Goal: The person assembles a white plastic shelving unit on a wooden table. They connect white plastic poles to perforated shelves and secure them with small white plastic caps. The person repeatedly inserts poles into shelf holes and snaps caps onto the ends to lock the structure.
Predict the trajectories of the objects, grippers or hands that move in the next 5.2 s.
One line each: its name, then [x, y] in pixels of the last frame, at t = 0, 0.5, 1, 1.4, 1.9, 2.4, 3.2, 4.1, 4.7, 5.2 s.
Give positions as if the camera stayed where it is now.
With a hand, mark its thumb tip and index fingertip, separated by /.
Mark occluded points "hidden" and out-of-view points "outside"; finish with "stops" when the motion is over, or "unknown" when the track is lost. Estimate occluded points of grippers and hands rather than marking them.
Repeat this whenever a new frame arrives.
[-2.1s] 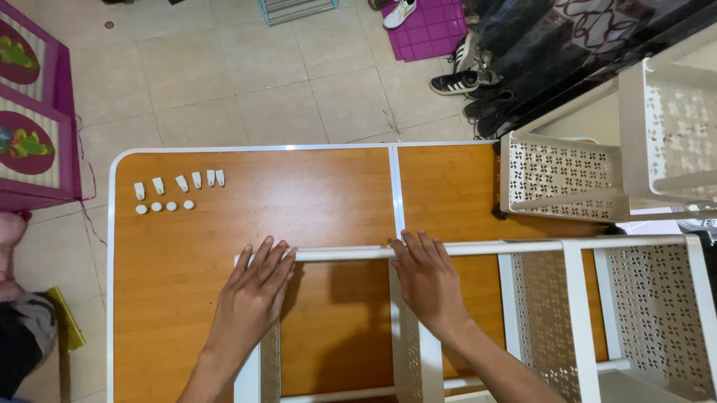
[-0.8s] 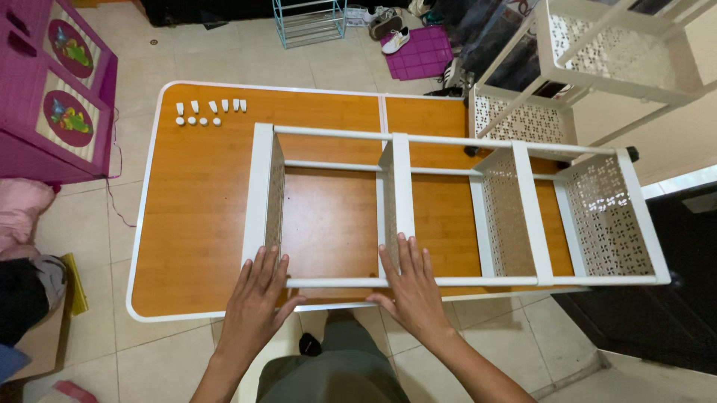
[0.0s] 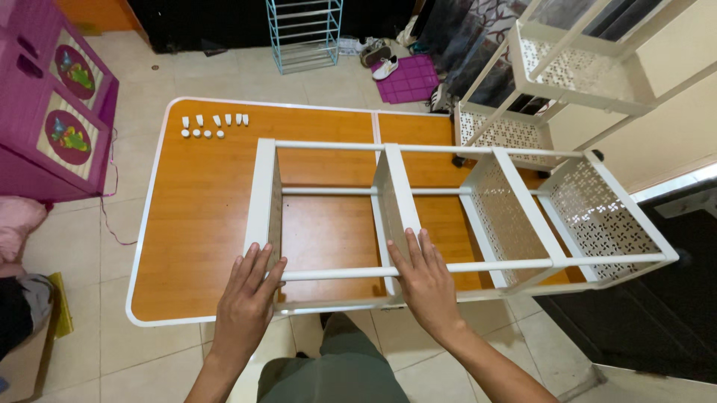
white plastic shelving unit: [465, 218] [497, 241] [495, 204] [479, 166] [470, 160] [475, 162] [461, 177] [461, 179] [461, 160] [457, 167]
white perforated shelf tray: [266, 215] [262, 246] [262, 246] [271, 207] [268, 196] [274, 178] [267, 184] [266, 180] [267, 175] [269, 185]
white plastic pole: [334, 303] [347, 337] [350, 293] [357, 248] [350, 238] [356, 223] [360, 227] [359, 228] [350, 221] [350, 221]
white plastic pole: [336, 273] [346, 253] [347, 188] [350, 154] [345, 150] [355, 137] [355, 137] [355, 137] [355, 137] [359, 143]
left hand: [270, 287]/[282, 258] [282, 268]/[282, 235] [285, 194]/[286, 162] [295, 150]/[299, 134] [286, 140]/[290, 122] [279, 219]/[275, 179] [289, 246]/[276, 194] [281, 234]/[282, 192] [245, 161]/[268, 130] [266, 161]/[276, 126]
right hand: [405, 271]/[391, 241] [423, 247]/[410, 213] [420, 192]/[406, 155] [414, 159]/[404, 140] [398, 161]/[399, 136] [309, 229]/[312, 183] [287, 241]/[284, 200] [287, 244]/[285, 206] [301, 157]/[296, 121] [289, 153]/[288, 123]

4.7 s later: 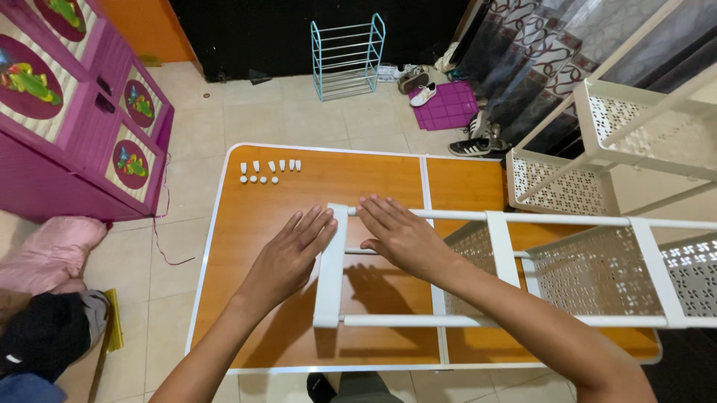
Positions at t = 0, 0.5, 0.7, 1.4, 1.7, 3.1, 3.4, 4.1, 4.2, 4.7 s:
white perforated shelf tray: [330, 266] [331, 278] [330, 280] [329, 280] [333, 281] [242, 349] [234, 360] [221, 340] [217, 337] [215, 318]
white plastic pole: [419, 214] [423, 226] [424, 229] [422, 226] [425, 223] [406, 217] stops
left hand: [308, 248]/[334, 221] [328, 247]/[341, 214] [329, 248]/[348, 222] [323, 244]/[340, 219] [319, 249]/[343, 224] [210, 326]/[217, 301] [197, 323]/[203, 301] [195, 301]/[208, 279] [194, 293]/[206, 272] [205, 263]/[217, 245]
right hand: [364, 245]/[361, 208] [351, 238]/[351, 205] [353, 237]/[354, 213] [344, 236]/[358, 224] [351, 241]/[346, 209] [296, 335]/[263, 305] [291, 326]/[251, 304] [279, 299]/[247, 275] [275, 291]/[246, 268] [277, 267]/[255, 243]

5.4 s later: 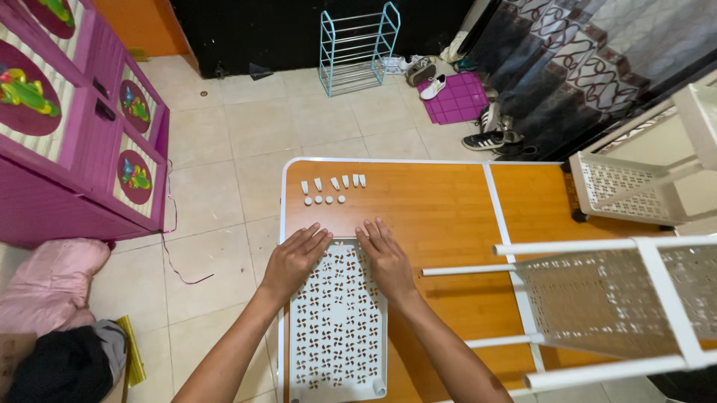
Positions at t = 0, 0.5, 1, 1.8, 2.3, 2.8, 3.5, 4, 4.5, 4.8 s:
white plastic shelving unit: [627, 308] [627, 308] [627, 308] [627, 308] [627, 308] [627, 308] [627, 308] [627, 308] outside outside
white perforated shelf tray: [337, 319] [334, 297] [333, 297] [324, 293] stops
left hand: [317, 251]/[329, 235] [309, 228]/[320, 215] [307, 230]/[319, 216] [311, 272]/[325, 249] [355, 363]/[363, 328] outside/[464, 399] outside [658, 402]/[677, 378] outside/[676, 374] outside/[678, 377]
right hand: [375, 251]/[359, 230] [364, 230]/[349, 211] [359, 230]/[344, 210] [355, 266]/[360, 240] [387, 349]/[388, 316] outside outside/[692, 382] [675, 394]/[715, 352] [669, 395]/[701, 348] [669, 393]/[700, 349]

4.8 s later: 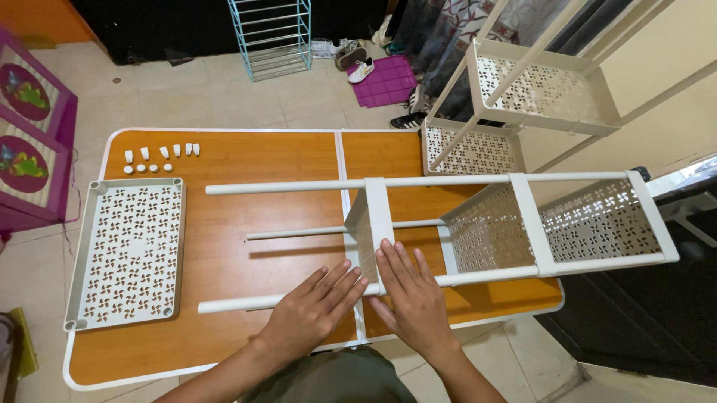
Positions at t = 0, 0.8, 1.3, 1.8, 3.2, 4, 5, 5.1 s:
white plastic pole: [282, 300] [283, 300] [286, 297] [288, 298] [287, 302] [305, 306] [255, 303] [245, 303]
left hand: [340, 308]/[361, 277] [337, 301]/[358, 278] [359, 293]/[364, 281] [357, 280]/[360, 304] [356, 274]/[331, 299] [322, 245]/[328, 278] [243, 325]/[258, 292] [235, 326]/[251, 294]
right hand: [373, 297]/[379, 250] [373, 297]/[378, 252] [375, 294]/[378, 249] [372, 297]/[377, 248] [366, 292]/[374, 247] [360, 305]/[373, 254] [273, 312]/[270, 290] [263, 312]/[261, 291]

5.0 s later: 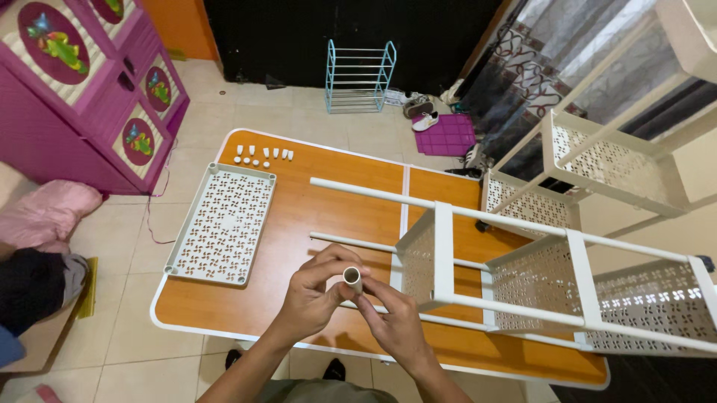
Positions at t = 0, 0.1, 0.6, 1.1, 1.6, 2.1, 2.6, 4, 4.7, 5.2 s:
white plastic pole: [353, 282] [345, 281] [262, 245] [243, 248] [204, 240] [194, 220] [221, 217] [251, 242] hidden hidden
left hand: [354, 291]/[366, 270] [346, 291]/[358, 271] [203, 217]/[212, 198] [223, 224]/[236, 212] [219, 243]/[219, 222] [188, 257]/[197, 235] [210, 262]/[210, 249] [253, 272]/[250, 264] [277, 249]/[280, 228] [359, 255]/[365, 234]
right hand: [357, 297]/[358, 278] [349, 295]/[351, 277] [312, 289]/[319, 268] [213, 267]/[223, 242] [155, 244]/[163, 223] [172, 215]/[180, 182] [211, 226]/[203, 199] [250, 231]/[251, 214] [285, 241]/[285, 217] [390, 259]/[404, 223]

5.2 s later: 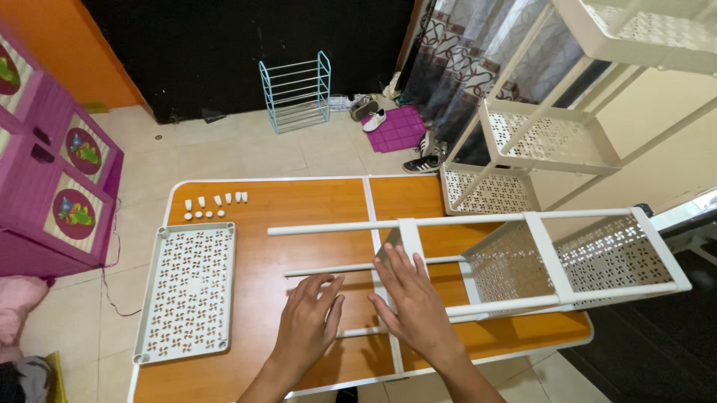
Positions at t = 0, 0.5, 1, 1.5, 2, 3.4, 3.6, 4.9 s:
white plastic shelving unit: [510, 266] [510, 266] [510, 274] [514, 283] [510, 287] [509, 285] [513, 289] [507, 280]
left hand: [339, 301]/[340, 278] [365, 269]/[370, 245] [352, 249]/[373, 220] [360, 247]/[382, 223] [354, 246]/[381, 224] [389, 226]/[371, 247] [380, 230]/[362, 246] [381, 224]/[358, 241]
right hand: [372, 297]/[377, 259] [393, 294]/[420, 239] [383, 271]/[413, 223] [382, 268]/[409, 224] [383, 268]/[408, 225] [406, 269]/[407, 224] stops

